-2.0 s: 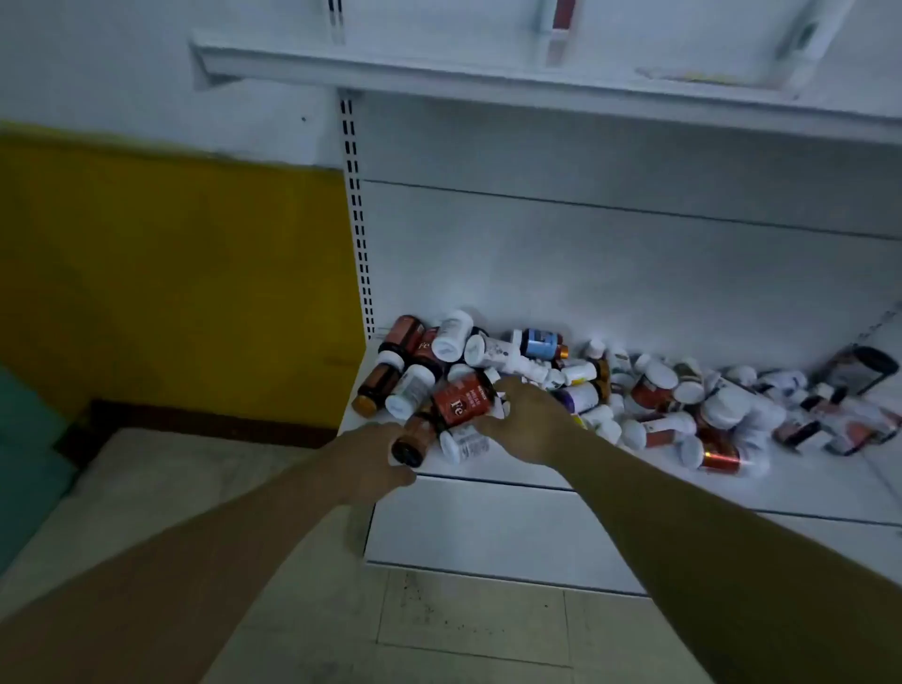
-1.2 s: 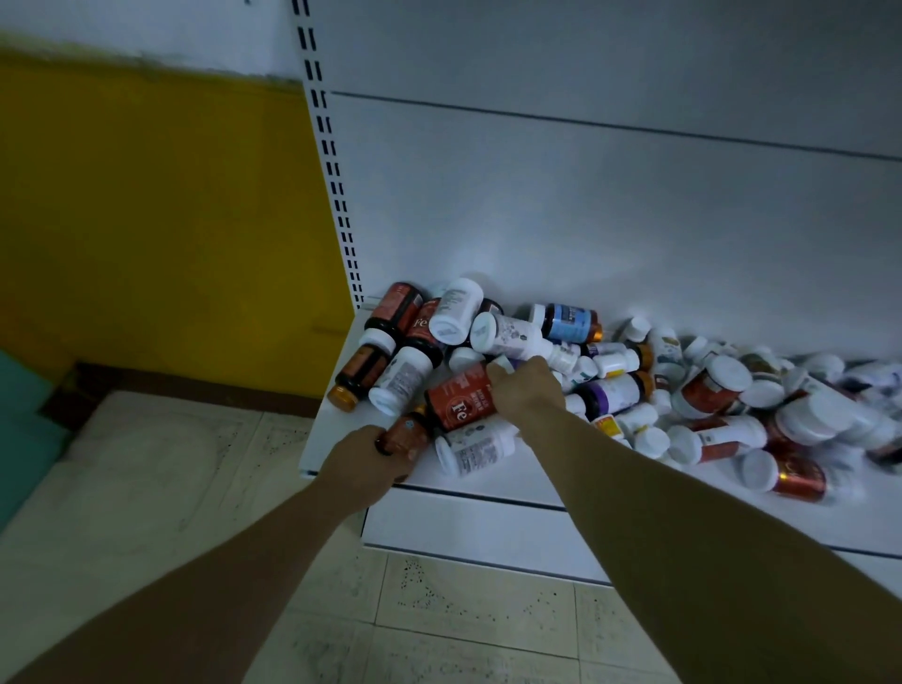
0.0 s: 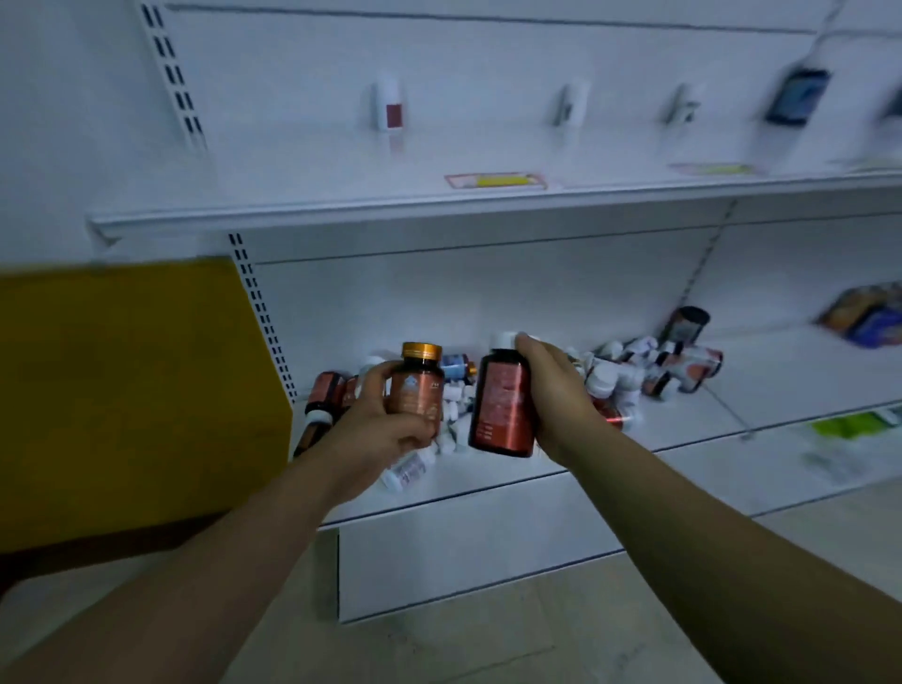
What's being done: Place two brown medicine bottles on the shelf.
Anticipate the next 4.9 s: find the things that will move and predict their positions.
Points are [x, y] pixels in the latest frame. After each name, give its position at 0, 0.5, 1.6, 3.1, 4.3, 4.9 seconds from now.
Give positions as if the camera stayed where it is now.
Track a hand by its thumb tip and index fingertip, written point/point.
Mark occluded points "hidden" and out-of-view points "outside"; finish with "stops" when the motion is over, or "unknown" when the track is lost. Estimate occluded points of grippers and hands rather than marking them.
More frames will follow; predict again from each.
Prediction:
brown bottle with orange cap: [417, 389] [813, 278] outside outside outside outside
red Fe bottle with white cap: [505, 398] outside outside outside outside outside
left hand: [433, 432]/[417, 362] [830, 303]/[825, 242] outside outside outside outside
right hand: [510, 338]/[507, 345] outside outside outside outside outside

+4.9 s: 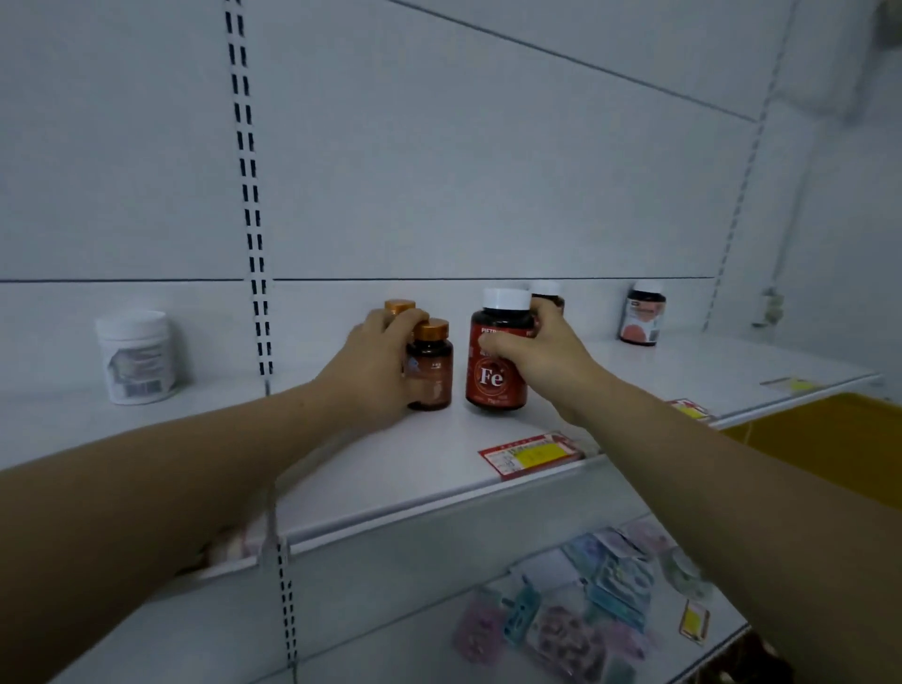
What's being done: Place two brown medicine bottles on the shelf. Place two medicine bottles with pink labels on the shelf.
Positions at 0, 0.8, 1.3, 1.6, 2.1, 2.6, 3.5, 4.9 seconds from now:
brown bottle with orange cap: [428, 365] [436, 334] [434, 333] [434, 333] [434, 333] [434, 333] hidden hidden
red Fe bottle with white cap: [500, 351] [521, 335] [596, 334] [606, 326] [586, 318] [604, 332] hidden hidden
left hand: [438, 385]/[424, 309] [432, 335]/[418, 290] [536, 379]/[490, 355] [558, 382]/[502, 367] [574, 382]/[505, 365] [539, 374]/[489, 346] unknown
right hand: [476, 336]/[505, 303] [495, 336]/[503, 302] [565, 335]/[574, 303] [581, 326]/[585, 296] [565, 320]/[569, 297] [546, 285]/[545, 243] unknown

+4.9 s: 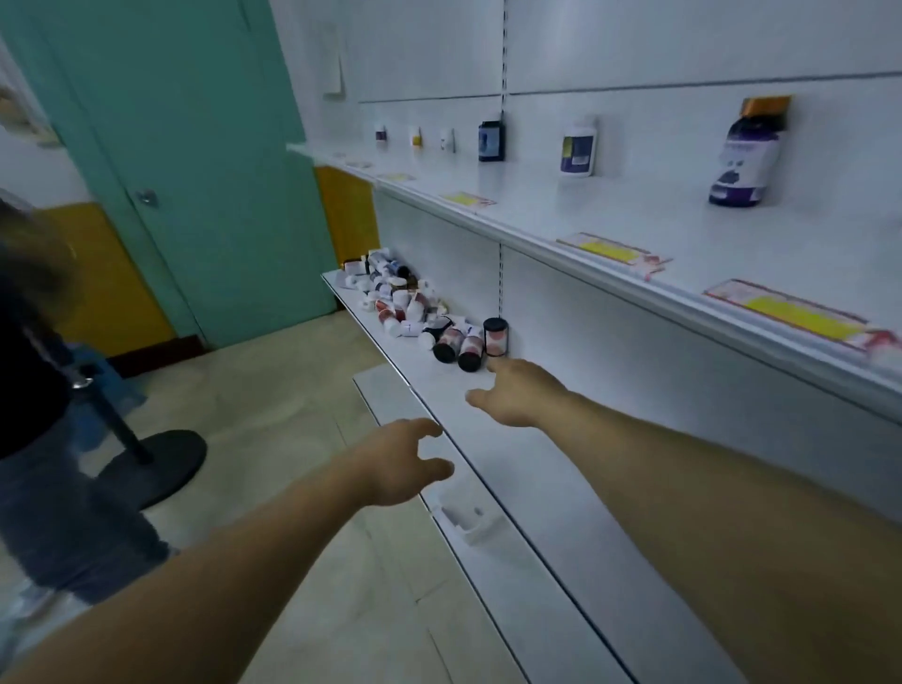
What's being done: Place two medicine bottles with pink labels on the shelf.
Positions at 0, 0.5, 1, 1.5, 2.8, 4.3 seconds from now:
pink-label bottle with white cap: [448, 343] [448, 343] [448, 343] [448, 346] [307, 194] hidden
pink-label bottle with white cap: [471, 351] [471, 351] [471, 351] [471, 361] [308, 223] hidden
left hand: [455, 460]/[441, 422] [392, 353]/[397, 339] [413, 343]/[424, 332] [446, 351]/[444, 341] [301, 200]/[324, 153] unknown
right hand: [464, 390]/[490, 356] [430, 334]/[450, 326] [451, 331]/[468, 338] [452, 358]/[474, 363] [286, 201]/[319, 198] unknown

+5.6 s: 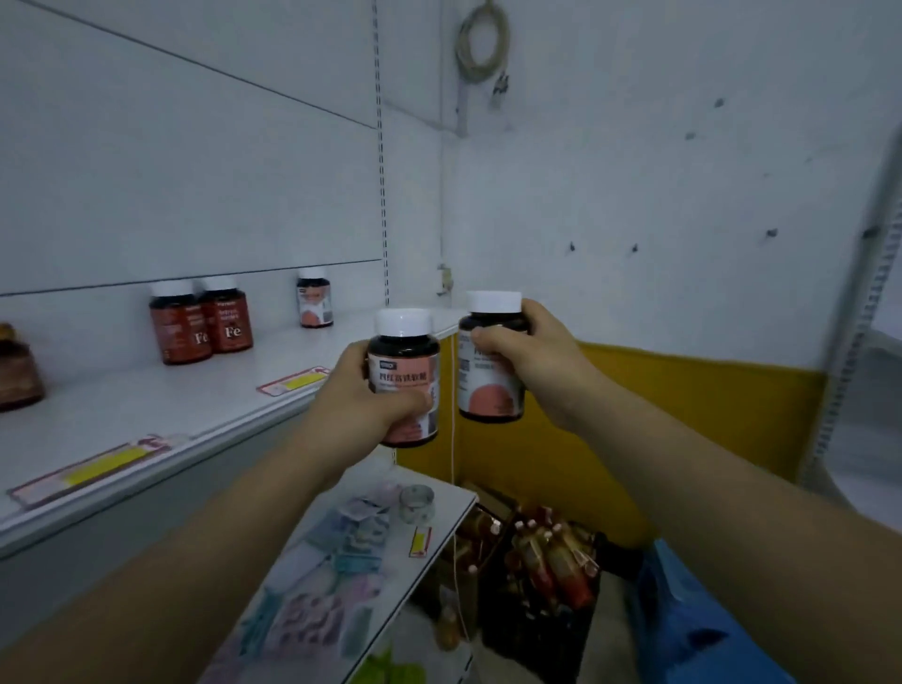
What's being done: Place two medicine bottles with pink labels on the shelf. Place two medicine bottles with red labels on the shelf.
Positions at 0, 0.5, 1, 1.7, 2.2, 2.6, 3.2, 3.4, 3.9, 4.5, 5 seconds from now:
pink-label bottle with white cap: [404, 379] [381, 309] [356, 305] [354, 296] [359, 295] [367, 293] hidden hidden hidden hidden hidden
pink-label bottle with white cap: [492, 358] [430, 293] [380, 296] [359, 287] [361, 287] [386, 290] hidden hidden hidden hidden hidden
left hand: [428, 397]/[399, 344] [392, 323]/[366, 294] [367, 319]/[336, 297] [350, 315]/[326, 290] [360, 309]/[316, 291] [330, 292]/[290, 285] unknown
right hand: [468, 334]/[480, 309] [412, 277]/[417, 265] [362, 288]/[366, 276] [344, 295]/[333, 277] [350, 292]/[338, 273] [311, 246]/[289, 235] unknown

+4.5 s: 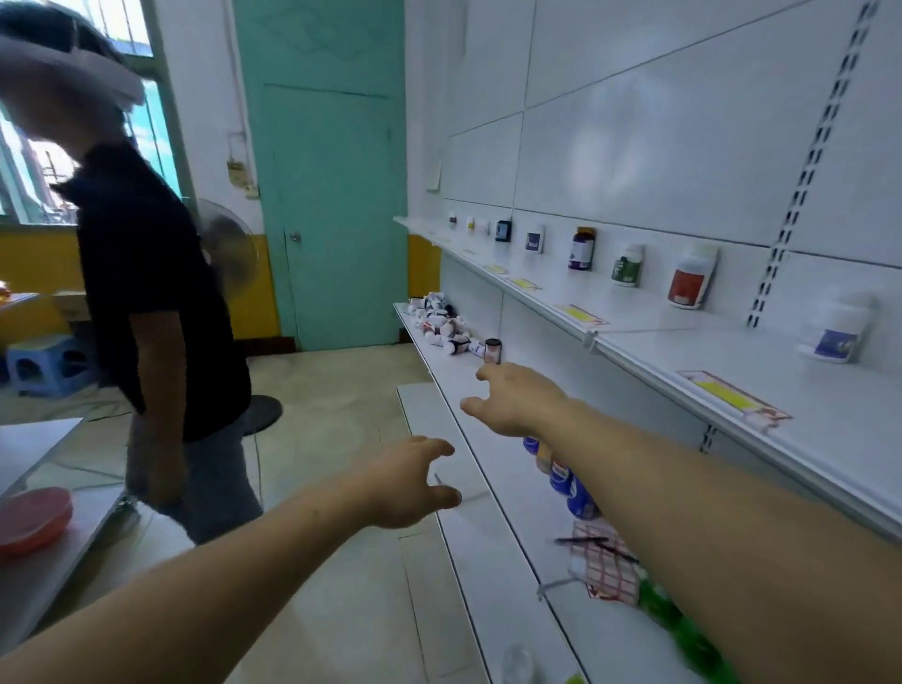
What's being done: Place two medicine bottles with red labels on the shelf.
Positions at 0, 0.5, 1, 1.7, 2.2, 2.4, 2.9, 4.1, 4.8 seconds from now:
pink-label bottle with white cap: hidden [456, 343] [456, 343] [456, 343] [456, 340] [453, 344] [433, 315] [397, 243] [438, 254]
pink-label bottle with white cap: [492, 351] [492, 351] [492, 351] [492, 351] [490, 348] [482, 352] [451, 330] [402, 263] [435, 293]
left hand: [463, 488]/[454, 437] [438, 377]/[435, 360] [409, 342]/[410, 334] [441, 329]/[445, 326] [454, 350]/[459, 342] [446, 348]/[452, 340] [431, 308]/[436, 302] [394, 230]/[413, 235] [433, 262]/[462, 249]
right hand: [460, 398]/[477, 370] [451, 342]/[466, 334] [429, 323]/[446, 321] [469, 329]/[486, 330] [475, 345]/[488, 340] [472, 348]/[484, 338] [444, 321]/[444, 324] [377, 248]/[399, 247] [420, 276]/[432, 266]

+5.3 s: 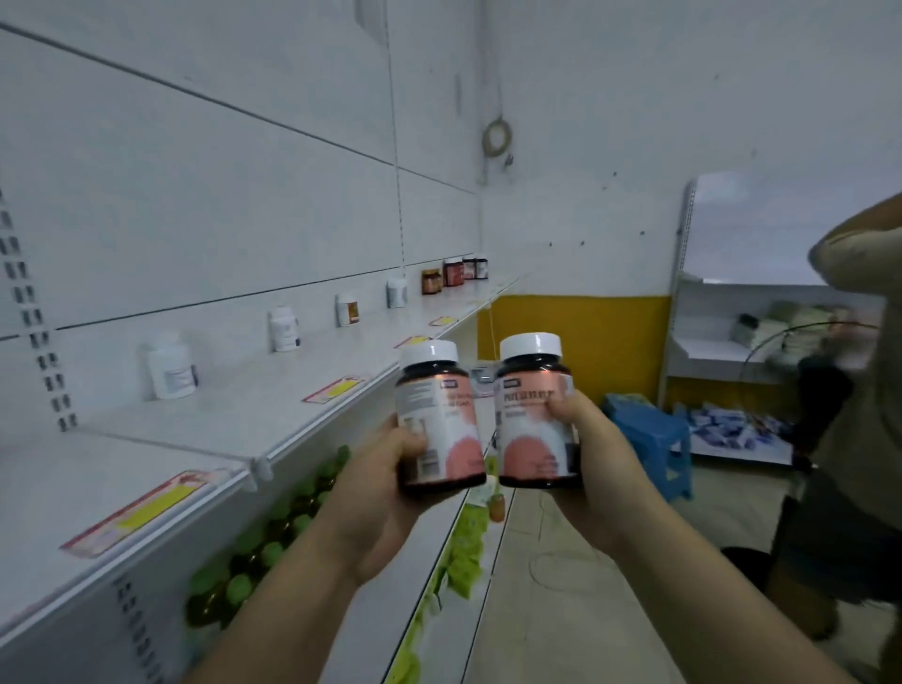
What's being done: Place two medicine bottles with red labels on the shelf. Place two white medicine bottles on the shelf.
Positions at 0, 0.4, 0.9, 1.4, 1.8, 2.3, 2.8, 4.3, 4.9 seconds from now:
pink-label bottle with white cap: [438, 419] [535, 336] [542, 291] [562, 277] [547, 265] [513, 262] [503, 267] hidden hidden
pink-label bottle with white cap: [534, 412] [598, 331] [581, 289] [591, 277] [570, 263] [526, 259] [491, 265] hidden hidden
left hand: [430, 449]/[448, 415] [537, 359]/[535, 327] [545, 298]/[543, 288] [559, 281]/[562, 273] [551, 268]/[543, 260] [517, 267]/[510, 257] [504, 271]/[498, 261] [500, 269]/[486, 263] [558, 322]/[548, 317]
right hand: [536, 408]/[516, 387] [597, 322]/[593, 310] [571, 282]/[578, 272] [589, 270]/[591, 263] [565, 255]/[568, 250] [523, 254]/[523, 249] [490, 261]/[487, 256] [490, 249]/[476, 242] [550, 291]/[529, 283]

